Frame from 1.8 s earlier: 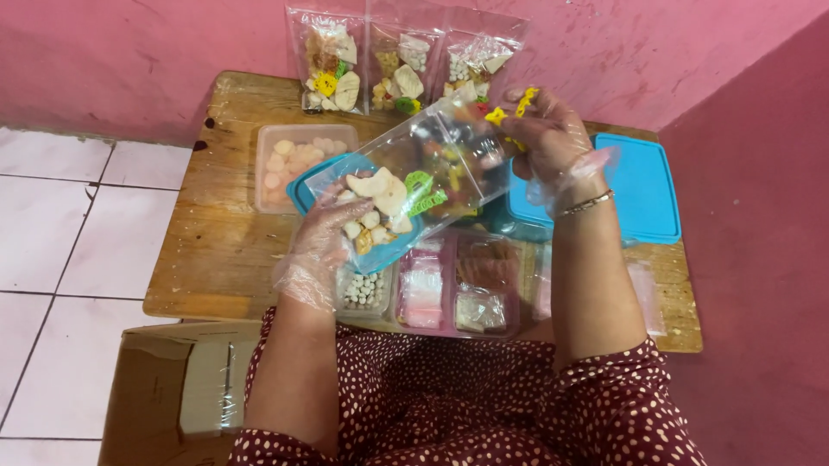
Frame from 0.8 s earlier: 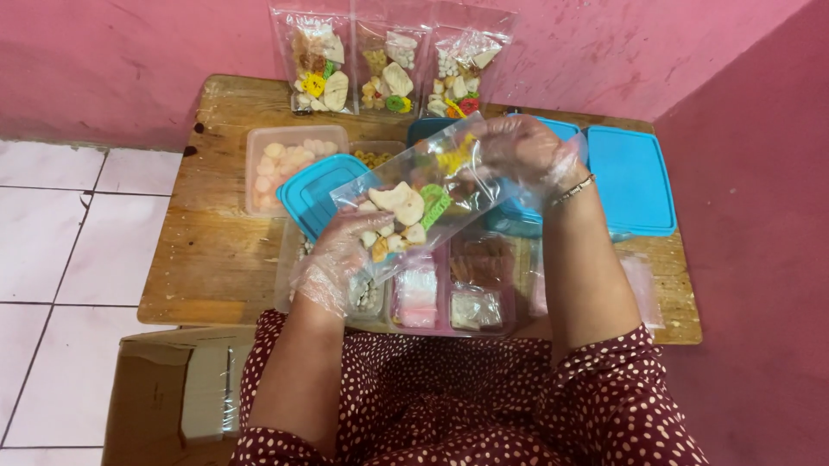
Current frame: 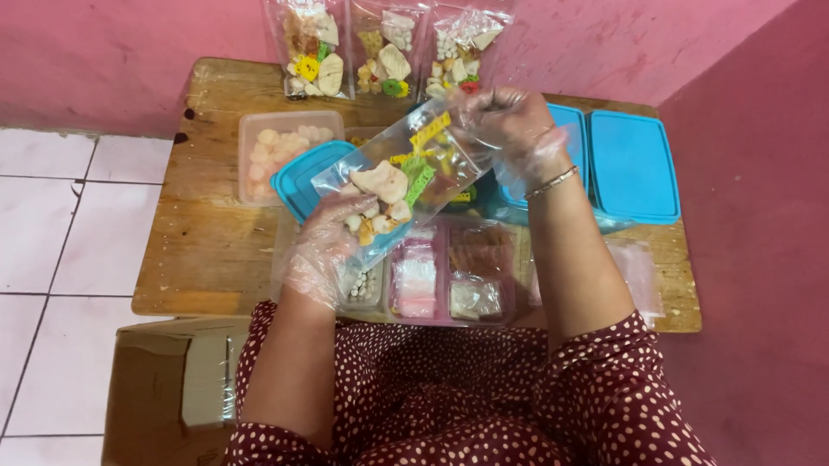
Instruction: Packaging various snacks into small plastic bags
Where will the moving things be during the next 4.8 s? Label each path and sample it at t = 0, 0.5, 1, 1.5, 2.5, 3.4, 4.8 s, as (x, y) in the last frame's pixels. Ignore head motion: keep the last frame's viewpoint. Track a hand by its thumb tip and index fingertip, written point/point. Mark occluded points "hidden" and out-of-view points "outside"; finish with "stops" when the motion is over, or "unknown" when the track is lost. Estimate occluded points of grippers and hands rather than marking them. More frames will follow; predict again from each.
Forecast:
clear zip bag of snacks: (404, 175) (394, 170) (342, 127) (322, 122) (323, 139) (417, 188) (416, 197)
yellow strip crackers: (425, 136) (390, 152) (332, 113) (314, 108) (315, 119) (421, 168) (395, 180)
round yellow cracker: hidden hidden hidden hidden (464, 117) (510, 143) (413, 179)
left hand: (378, 199)/(390, 184) (367, 197)/(376, 170) (317, 175)/(320, 148) (304, 156)/(292, 173) (306, 161)/(291, 173) (394, 207)/(384, 186) (392, 219)/(395, 187)
right hand: (459, 121)/(462, 116) (459, 109)/(452, 105) (468, 106)/(461, 113) (442, 177)/(459, 147) (465, 128)/(464, 111) (512, 135)/(518, 128) (451, 190)/(427, 174)

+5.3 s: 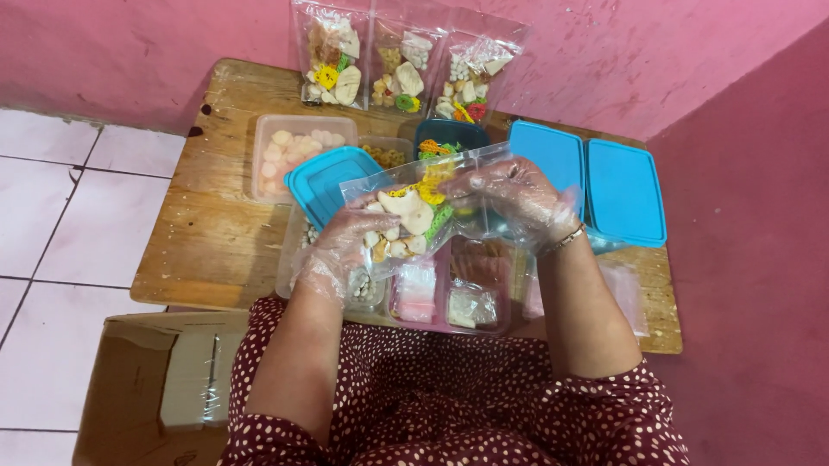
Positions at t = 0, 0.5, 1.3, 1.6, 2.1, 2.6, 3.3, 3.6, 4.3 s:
clear zip bag of snacks: (427, 202) (428, 212) (428, 213) (426, 210) (425, 215) (420, 208) (387, 147) (384, 139) (373, 139)
yellow strip crackers: (403, 192) (398, 201) (397, 201) (394, 197) hidden hidden (389, 136) (388, 129) (381, 128)
round yellow cracker: (431, 190) (431, 204) (421, 188) (418, 193) (402, 197) (394, 194) (343, 145) (342, 140) (333, 141)
left hand: (400, 225)/(405, 191) (401, 231)/(407, 200) (396, 233)/(403, 203) (397, 230)/(405, 196) (401, 227)/(403, 202) (382, 221)/(396, 194) (342, 178)/(345, 163) (338, 178)/(337, 150) (333, 166)/(335, 154)
right hand: (462, 184)/(449, 191) (462, 191)/(450, 189) (450, 196)/(433, 191) (451, 198)/(441, 191) (441, 213)/(423, 197) (458, 199)/(431, 180) (451, 180)/(455, 177) (443, 201)/(453, 194) (467, 161)/(460, 159)

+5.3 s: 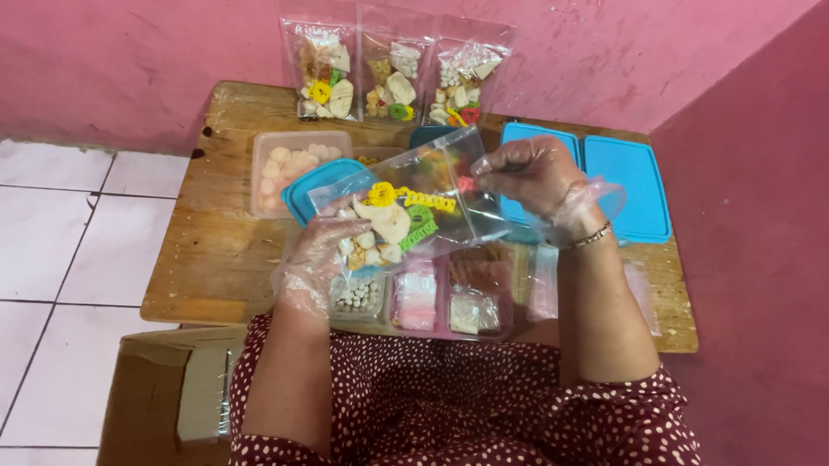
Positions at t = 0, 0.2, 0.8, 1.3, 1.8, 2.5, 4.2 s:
clear zip bag of snacks: (412, 201) (413, 209) (418, 217) (419, 222) (370, 179) (231, 183) (266, 173)
yellow strip crackers: (430, 202) (436, 208) (439, 216) (432, 225) (372, 192) (232, 175) (270, 174)
round yellow cracker: (381, 194) (391, 201) (395, 203) (394, 205) (324, 176) (182, 194) (219, 184)
red strip cracker: (466, 184) (454, 188) (441, 205) (426, 211) (364, 176) (217, 170) (260, 166)
small blue container lid: (337, 205) (337, 205) (337, 205) (337, 205) (337, 205) (338, 205) (447, 172)
left hand: (369, 225)/(369, 194) (376, 230)/(378, 202) (378, 237)/(383, 204) (379, 236)/(383, 202) (314, 212)/(311, 197) (189, 214)/(206, 209) (222, 202)/(242, 189)
right hand: (476, 183)/(474, 171) (472, 189)/(459, 174) (481, 202)/(460, 192) (465, 205)/(441, 194) (492, 151)/(480, 144) (358, 261)/(345, 249) (346, 252)/(356, 248)

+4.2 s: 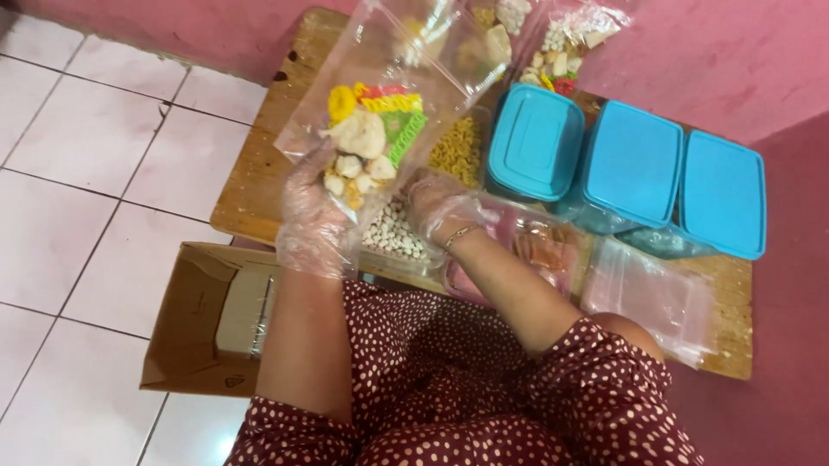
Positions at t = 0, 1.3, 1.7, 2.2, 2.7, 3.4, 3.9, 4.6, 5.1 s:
clear zip bag of snacks: (389, 101) (441, 155) (444, 165) (446, 164) (452, 164) (443, 154) (377, 115) (371, 111) (364, 112)
yellow strip crackers: (392, 102) (453, 171) (457, 186) (460, 177) (472, 181) (476, 177) (398, 126) (390, 116) (383, 118)
round yellow cracker: (342, 102) (409, 145) (413, 156) (417, 151) (430, 154) (417, 144) (332, 116) (325, 112) (319, 115)
red strip cracker: (385, 92) (447, 154) (452, 167) (454, 162) (467, 164) (451, 138) (389, 114) (381, 105) (374, 107)
small packet of white ball snacks: hidden (607, 112) (540, 136) (614, 103) (535, 147) (460, 152) (370, 101) (360, 94) (354, 95)
small packet of yellow macaroni: hidden hidden hidden hidden hidden hidden hidden (431, 207) (477, 188)
left hand: (341, 122)/(361, 113) (391, 173)/(394, 142) (397, 182)/(398, 148) (402, 182)/(406, 149) (409, 179)/(419, 160) (400, 175)/(404, 138) (335, 148)/(352, 119) (322, 147)/(343, 114) (322, 152)/(347, 123)
right hand: (411, 206)/(420, 205) (620, 94)/(643, 92) (565, 136)/(579, 107) (639, 103)/(666, 94) (579, 132)/(581, 127) (597, 114)/(586, 109) (432, 194)/(418, 167) (421, 179)/(415, 182) (474, 185)/(461, 142)

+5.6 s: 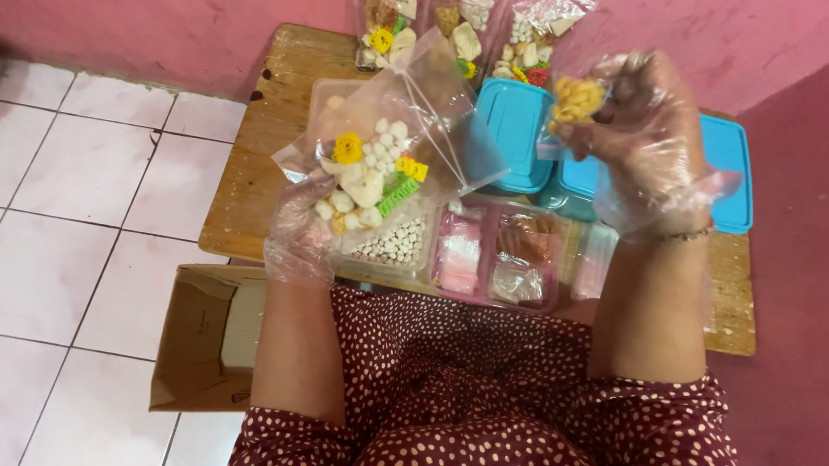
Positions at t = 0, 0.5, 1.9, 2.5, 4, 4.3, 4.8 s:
clear zip bag of snacks: (392, 145) (417, 170) (434, 188) (446, 186) (424, 135) (423, 136) (426, 142)
yellow strip crackers: (412, 168) (448, 191) hidden hidden hidden hidden hidden
round yellow cracker: (347, 148) (387, 163) (405, 171) (411, 167) (374, 138) (373, 139) (381, 144)
small packet of white ball snacks: (386, 145) (426, 165) (447, 189) (448, 188) (412, 144) (411, 146) (421, 152)
small packet of yellow macaroni: (576, 100) (525, 148) (480, 213) (472, 209) (446, 153) (445, 154) (454, 161)
left hand: (339, 180)/(355, 148) (372, 191)/(387, 157) (373, 195)/(377, 168) (383, 188)/(393, 152) (356, 171)/(366, 136) (355, 171)/(365, 140) (353, 174)/(367, 144)
right hand: (555, 134)/(595, 83) (522, 168)/(514, 131) (495, 204)/(469, 180) (592, 167)/(505, 162) (538, 217)/(531, 213) (523, 235)/(523, 207) (520, 256)/(530, 207)

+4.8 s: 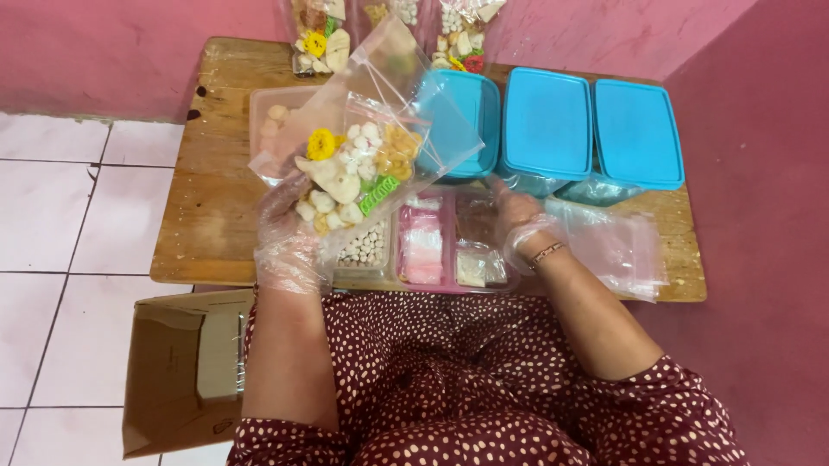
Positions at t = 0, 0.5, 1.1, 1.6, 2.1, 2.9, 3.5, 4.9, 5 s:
clear zip bag of snacks: (367, 136) (367, 140) (367, 140) (374, 141) (372, 144) (400, 173) (407, 173) (420, 166) (410, 163)
round yellow cracker: (321, 144) (322, 147) (323, 147) (331, 148) (330, 149) (371, 164) (381, 167) (391, 162) (383, 156)
small packet of white ball snacks: (363, 146) (363, 149) (364, 149) (372, 150) (372, 152) (409, 177) (416, 180) (421, 182) (414, 178)
small packet of yellow macaroni: (398, 151) (398, 154) (400, 155) (407, 156) (406, 157) (442, 186) (446, 194) (453, 188) (449, 179)
brown seasoning sachet: (479, 217) (480, 217) (471, 218) (471, 218) (480, 199) (508, 143) (457, 145) (437, 155) (427, 151)
left hand: (297, 177)/(307, 145) (303, 180)/(314, 146) (312, 181)/(323, 149) (320, 179)/(333, 149) (326, 180)/(339, 151) (355, 174)/(357, 169) (358, 182)/(368, 171) (371, 190)/(387, 148) (365, 187)/(378, 141)
right hand: (482, 238)/(485, 188) (495, 222)/(476, 207) (474, 218)/(483, 217) (465, 219)/(468, 191) (459, 203)/(461, 192) (483, 118)/(510, 103) (480, 140)/(455, 110) (493, 144)/(480, 105) (513, 126)/(505, 96)

